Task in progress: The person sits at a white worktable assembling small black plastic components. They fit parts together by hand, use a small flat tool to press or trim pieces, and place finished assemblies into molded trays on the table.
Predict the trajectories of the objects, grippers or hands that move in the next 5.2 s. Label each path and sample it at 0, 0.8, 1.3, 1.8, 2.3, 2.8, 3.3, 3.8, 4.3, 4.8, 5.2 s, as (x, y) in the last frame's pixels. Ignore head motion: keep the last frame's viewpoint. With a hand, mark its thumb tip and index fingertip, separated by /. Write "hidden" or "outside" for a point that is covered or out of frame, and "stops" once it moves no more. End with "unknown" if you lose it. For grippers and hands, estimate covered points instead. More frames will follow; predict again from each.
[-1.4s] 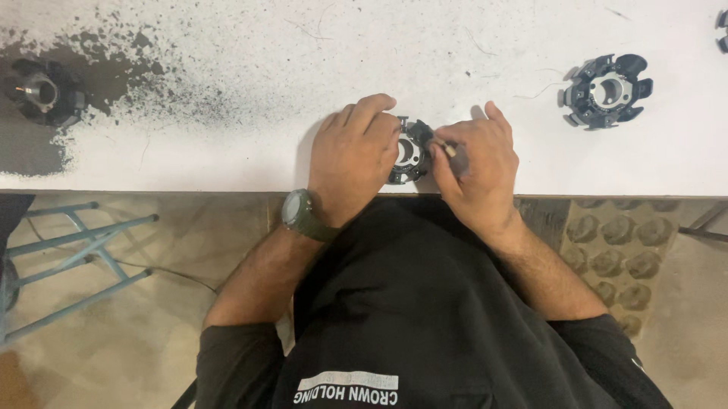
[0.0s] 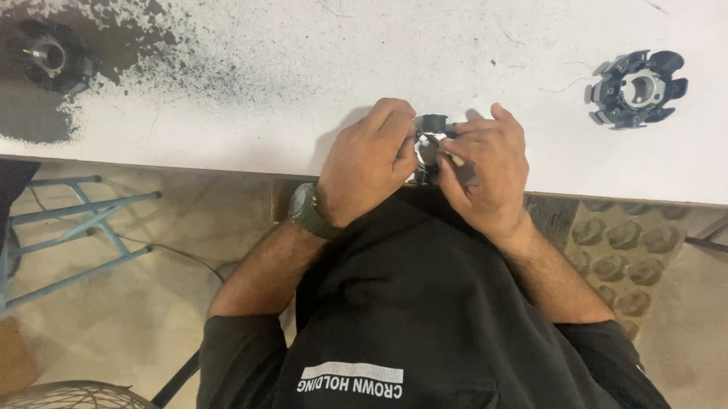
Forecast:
small blade tool with taped handle: (453, 157) (617, 88) (684, 72) (649, 101) (491, 162) (480, 161) (473, 176) (471, 171) (476, 172) (493, 164) (484, 151)
black ring-shaped stator: (425, 149) (588, 88) (670, 69) stops
black ring-shaped stator: (50, 56) (50, 56) (72, 32) (432, 137) (457, 156) (447, 152) (444, 150) (448, 147) (452, 145) (446, 152) (446, 154)
left hand: (409, 140)/(409, 128) (303, 130)/(297, 127) (114, 32)/outside (430, 172)/(447, 78) (451, 174)/(462, 149) (445, 159)/(444, 142) (442, 158)/(442, 147) (449, 157)/(447, 146) (445, 151)/(442, 142) (433, 146)/(427, 129) (440, 142)/(437, 127)
right hand: (444, 154)/(448, 145) (592, 111)/(602, 97) (670, 98)/(674, 87) (638, 115)/(660, 107) (482, 159)/(497, 149) (470, 157)/(482, 148) (464, 172)/(474, 163) (464, 166)/(473, 156) (466, 168)/(476, 161) (481, 162)/(497, 156) (474, 149)/(486, 139)

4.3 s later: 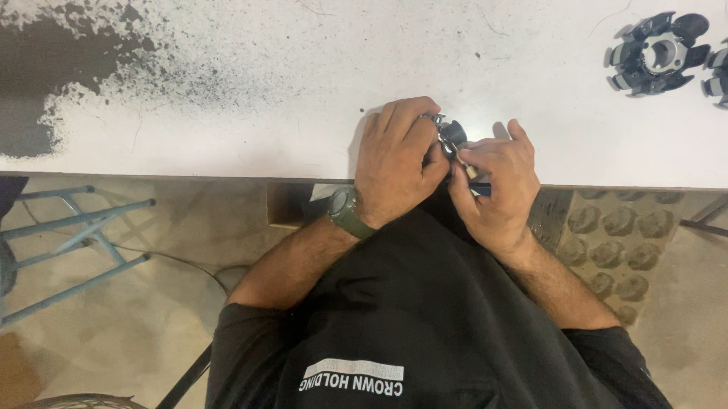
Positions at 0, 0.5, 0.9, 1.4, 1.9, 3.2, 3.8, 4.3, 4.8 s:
small blade tool with taped handle: (466, 167) (482, 158) (474, 146) (474, 147) (469, 163) (461, 168) (451, 162) (486, 135) (525, 104)
black ring-shaped stator: (440, 141) (439, 148) (442, 151) (451, 145) (456, 150) (460, 154) (453, 158) (456, 161) (496, 170)
left hand: (434, 147)/(430, 139) (421, 143)/(414, 126) (429, 138)/(425, 123) (427, 135)/(433, 122) (428, 137)/(431, 125) (430, 141)/(431, 130) (419, 152)/(426, 137) (417, 154)/(423, 140) (438, 163)/(424, 95)
right hand: (456, 163)/(465, 156) (471, 157)/(486, 151) (463, 144)/(474, 133) (460, 142)/(473, 132) (456, 156)/(467, 150) (452, 160)/(462, 158) (449, 163)/(457, 161) (444, 159)/(452, 159) (518, 121)/(532, 107)

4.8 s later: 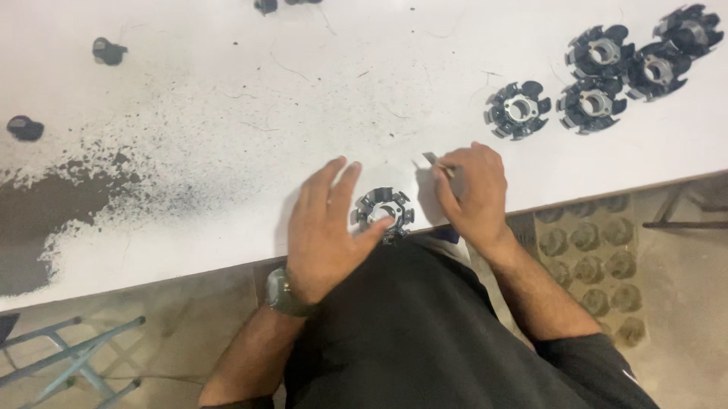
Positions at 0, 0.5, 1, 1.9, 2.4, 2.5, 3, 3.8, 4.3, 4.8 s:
small blade tool with taped handle: (436, 162) hidden hidden (419, 167) (419, 167) (419, 167) (419, 167) (419, 167) (414, 158) (410, 153)
black ring-shaped stator: (518, 109) (518, 109) (556, 93) outside (497, 77) (510, 73) outside stops
black ring-shaped stator: (383, 215) (552, 117) (616, 45) outside (518, 40) (528, 40) outside stops
black ring-shaped stator: (591, 103) (587, 104) (708, 54) outside (580, 115) (575, 134) outside hidden hidden hidden
black ring-shaped stator: (599, 53) (599, 53) (599, 53) (587, 17) (486, 92) (500, 89) outside stops
black ring-shaped stator: (657, 69) (657, 69) (657, 69) outside (573, 124) (569, 140) outside hidden hidden hidden
black ring-shaped stator: (689, 31) (689, 31) (689, 31) (689, 31) (563, 132) (560, 148) outside hidden hidden hidden
left hand: (382, 220)/(355, 172) (503, 177)/(507, 108) (542, 127)/(567, 52) (578, 53)/outside (462, 143)/(481, 69) (470, 145)/(492, 71) (543, 124)/(556, 64) (374, 220)/(361, 183) stops
right hand: (437, 175)/(442, 163) (549, 134)/(588, 113) (648, 84)/(683, 68) (705, 15)/outside (545, 142)/(574, 119) (545, 161)/(573, 136) (696, 104)/outside (682, 101)/(704, 106) (423, 166)/(438, 148) (415, 170)/(427, 151)

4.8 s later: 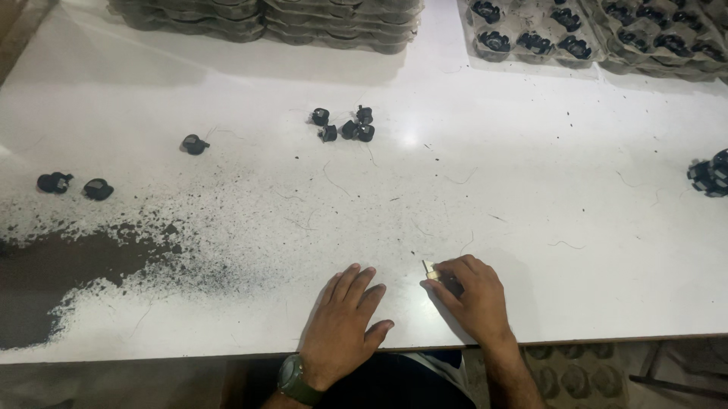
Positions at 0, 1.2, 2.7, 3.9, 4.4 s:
small blade tool with taped handle: (430, 272) (386, 295) (464, 284) (433, 296) (418, 292)
small black coil bobbin: hidden outside hidden (381, 308) (402, 318)
left hand: (388, 325)/(378, 288) (1, 221)/outside (396, 242)/(398, 219) (394, 318)/(377, 299) (393, 332)/(409, 295)
right hand: (427, 285)/(440, 270) (401, 294)/(402, 284) (461, 287)/(466, 285) (422, 325)/(421, 301) (408, 329)/(409, 302)

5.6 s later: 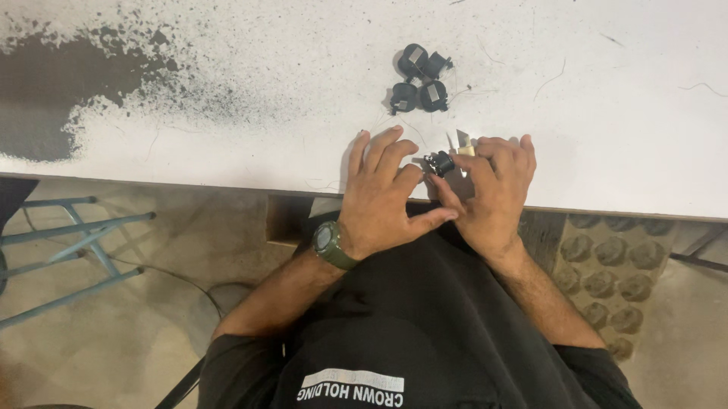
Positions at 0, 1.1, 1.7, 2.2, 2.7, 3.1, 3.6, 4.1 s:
small blade tool with taped handle: (464, 144) (467, 147) (490, 157) (452, 188) (457, 204) (462, 207) (457, 208) (454, 206)
left hand: (444, 207)/(417, 178) (424, 183)/(419, 181) (427, 197)/(412, 172) (428, 180)/(429, 170) (432, 181)/(434, 176) (427, 180)/(424, 172) (423, 180)/(423, 175) (424, 182)/(423, 179)
right hand: (434, 180)/(456, 157) (437, 180)/(461, 162) (462, 182)/(473, 167) (448, 190)/(459, 181) (445, 189)/(453, 184) (447, 192)/(456, 191) (445, 194)/(451, 195) (445, 194)/(451, 196)

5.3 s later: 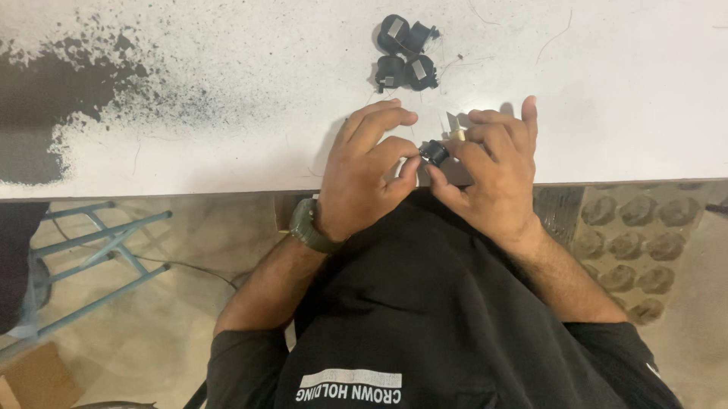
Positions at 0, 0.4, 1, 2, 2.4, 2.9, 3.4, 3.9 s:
small blade tool with taped handle: (456, 128) (456, 130) (456, 134) (461, 197) (523, 127) (490, 107) (462, 125) (466, 125)
small black coil bobbin: (433, 152) (434, 153) (432, 158) (438, 162) (503, 101) (561, 75) stops
small black coil bobbin: (421, 73) (421, 73) (421, 73) (421, 73) (421, 73) (423, 131) (437, 147) (439, 150)
small black coil bobbin: (390, 72) (390, 72) (390, 72) (390, 72) (389, 67) (386, 18) stops
left hand: (412, 163)/(410, 156) (414, 162)/(411, 157) (420, 158)/(414, 151) (428, 173)/(418, 171) (429, 118)/(410, 87) (427, 126)/(429, 110) (402, 183)/(419, 163) (422, 175)/(426, 154)
right hand: (433, 170)/(446, 148) (434, 171)/(448, 150) (434, 173)/(447, 153) (447, 184)/(451, 181) (513, 137)/(521, 128) (464, 162)/(472, 129) (437, 166)/(457, 142) (440, 167)/(458, 142)

